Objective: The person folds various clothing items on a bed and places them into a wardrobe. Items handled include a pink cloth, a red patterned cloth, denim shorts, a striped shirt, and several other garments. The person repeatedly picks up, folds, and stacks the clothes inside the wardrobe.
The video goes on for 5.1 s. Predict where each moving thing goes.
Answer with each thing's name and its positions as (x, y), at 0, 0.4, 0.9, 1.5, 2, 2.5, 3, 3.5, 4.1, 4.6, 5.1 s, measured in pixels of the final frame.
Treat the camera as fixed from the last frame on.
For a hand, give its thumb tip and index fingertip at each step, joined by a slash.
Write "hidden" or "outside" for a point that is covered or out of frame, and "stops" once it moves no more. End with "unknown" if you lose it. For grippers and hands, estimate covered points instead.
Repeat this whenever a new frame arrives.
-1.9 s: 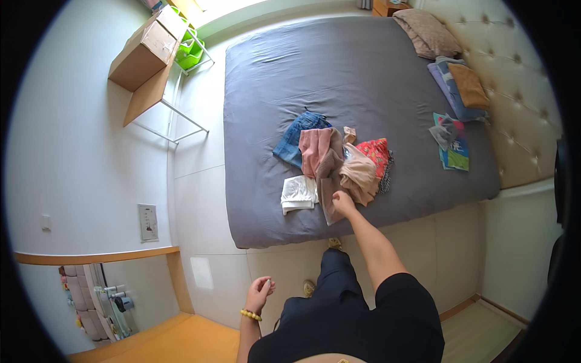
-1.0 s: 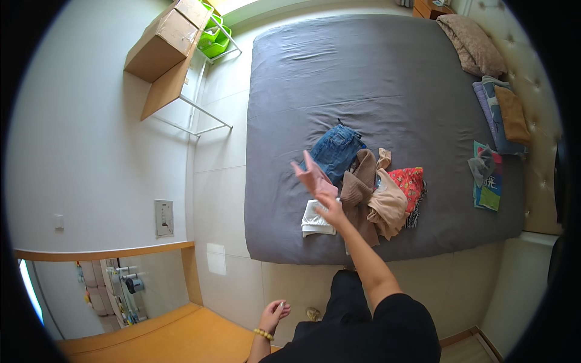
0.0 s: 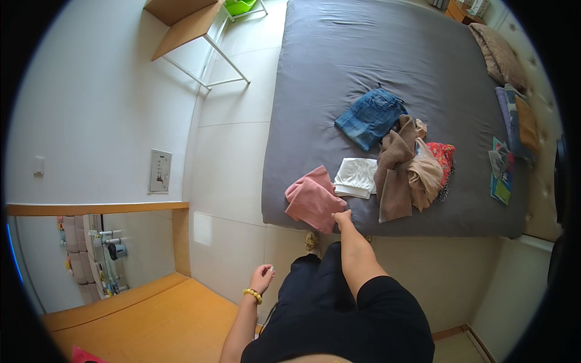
pink top: (314, 200) (306, 205) (291, 234) (250, 202) (359, 272) (329, 342) outside outside outside outside outside
left hand: (272, 268)/(272, 266) (287, 266)/(276, 248) (255, 200)/(263, 205) (137, 179)/(146, 177) (252, 263)/(274, 245) (304, 314)/(320, 297) (339, 325)/(364, 314) (402, 338)/(394, 334) outside outside outside
right hand: (333, 213)/(346, 210) (309, 196)/(310, 195) (331, 195)/(330, 194) (327, 211)/(334, 200) (383, 314)/(397, 284) (390, 340)/(396, 331) outside outside outside outside outside

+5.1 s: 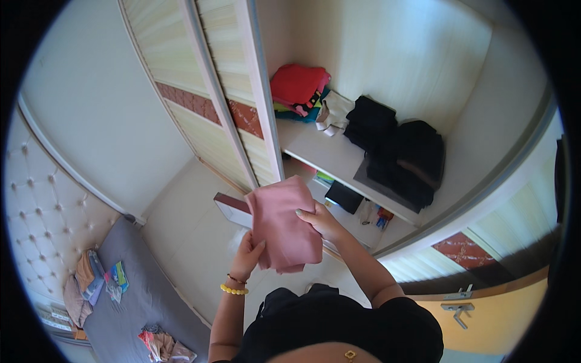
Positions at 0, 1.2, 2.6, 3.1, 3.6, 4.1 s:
pink top: (284, 224) (352, 123) hidden hidden hidden hidden
red patterned garment: (145, 338) (145, 338) (145, 338) (145, 338) (145, 338) (159, 323)
beige garment: (162, 346) (162, 346) (162, 346) (162, 346) (148, 343) (141, 347)
left hand: (264, 243)/(263, 231) (265, 210)/(265, 208) outside outside (196, 362)/outside outside
right hand: (297, 213)/(295, 203) (337, 118)/(344, 115) (182, 322)/(180, 320) (162, 329)/(162, 330) (159, 357)/(158, 358) (164, 322)/(169, 316)

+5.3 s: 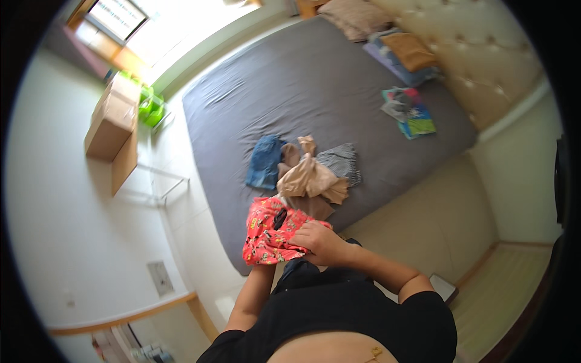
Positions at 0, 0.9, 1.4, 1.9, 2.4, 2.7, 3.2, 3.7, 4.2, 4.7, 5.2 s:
red patterned garment: (277, 232) (306, 303) (314, 333) (329, 341) outside outside outside hidden hidden hidden hidden
left hand: (254, 217)/(271, 204) (318, 251)/(344, 265) (327, 309)/(381, 316) (373, 342)/(379, 351) (328, 347)/outside (369, 330)/(377, 337) (323, 243)/(335, 248) (288, 121)/(300, 121) (236, 67)/(241, 68) (218, 71)/(220, 74) (219, 91)/(223, 98)
right hand: (301, 254)/(292, 244) (335, 300)/(345, 283) (340, 330)/(361, 322) (312, 344)/(357, 352) outside outside outside (330, 139)/(331, 127) (267, 71)/(269, 70) (247, 52)/(247, 55) (240, 61)/(245, 63)

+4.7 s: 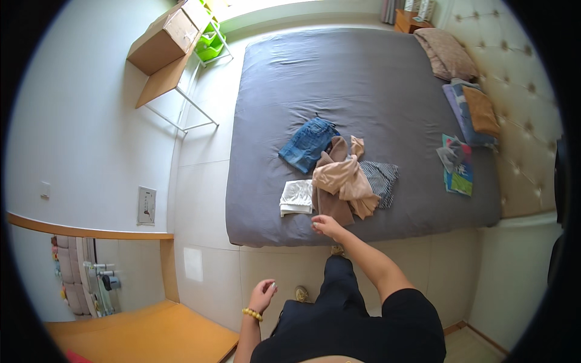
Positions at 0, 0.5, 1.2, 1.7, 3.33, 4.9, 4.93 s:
denim shorts: (308, 143) (308, 143) (274, 140) (259, 206) hidden hidden hidden
left hand: (273, 285)/(274, 282) (270, 303)/(272, 305) (270, 286)/(274, 286) (232, 225)/(243, 215) outside (294, 308)/(299, 306) (292, 303)/(296, 302)
right hand: (315, 224)/(312, 220) (294, 175)/(298, 176) (274, 155)/(273, 156) (302, 227)/(293, 225) outside (337, 329)/(340, 323) (338, 325)/(341, 319)

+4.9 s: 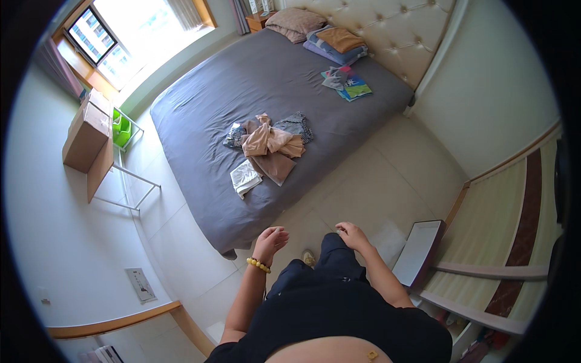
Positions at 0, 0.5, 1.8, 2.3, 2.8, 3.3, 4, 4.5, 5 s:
black and white striped shirt: (294, 127) (294, 127) (283, 136) (293, 170) (257, 173) (264, 147) (316, 129) (352, 142) (376, 183)
left hand: (279, 231)/(283, 230) (260, 211)/(263, 211) (262, 139)/(269, 139) (271, 174)/(278, 171) (233, 142)/(241, 141) (239, 144)/(248, 128) (276, 99)/(281, 96) (300, 45)/(308, 41) (418, 105)/(428, 104)
right hand: (341, 232)/(338, 227) (321, 177)/(319, 177) (281, 139)/(270, 146) (299, 140)/(291, 141) (255, 195)/(245, 185) (265, 117)/(262, 110) (325, 107)/(328, 97) (453, 199)/(460, 190) (397, 303)/(401, 293)

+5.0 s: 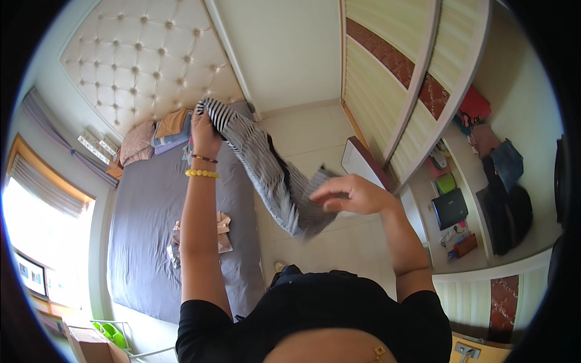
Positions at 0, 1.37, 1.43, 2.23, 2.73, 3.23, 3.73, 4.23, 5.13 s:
black and white striped shirt: (268, 172) (347, 165) (346, 164) (352, 138) (346, 141) (350, 145) (366, 161) (379, 153) (334, 147)
left hand: (209, 108)/(211, 101) (320, 141)/(325, 127) (319, 134)/(322, 122) (304, 82)/(307, 85) (312, 72)/(321, 77) (320, 76)/(333, 82) (378, 112)/(387, 111) (377, 125)/(384, 112) (318, 102)/(336, 104)
right hand: (331, 194)/(323, 187) (432, 143)/(430, 134) (436, 142)/(434, 133) (430, 130)/(434, 123) (428, 107)/(428, 105) (408, 113)/(400, 101) (376, 99)/(378, 96) (403, 103)/(399, 91) (350, 119)/(342, 117)

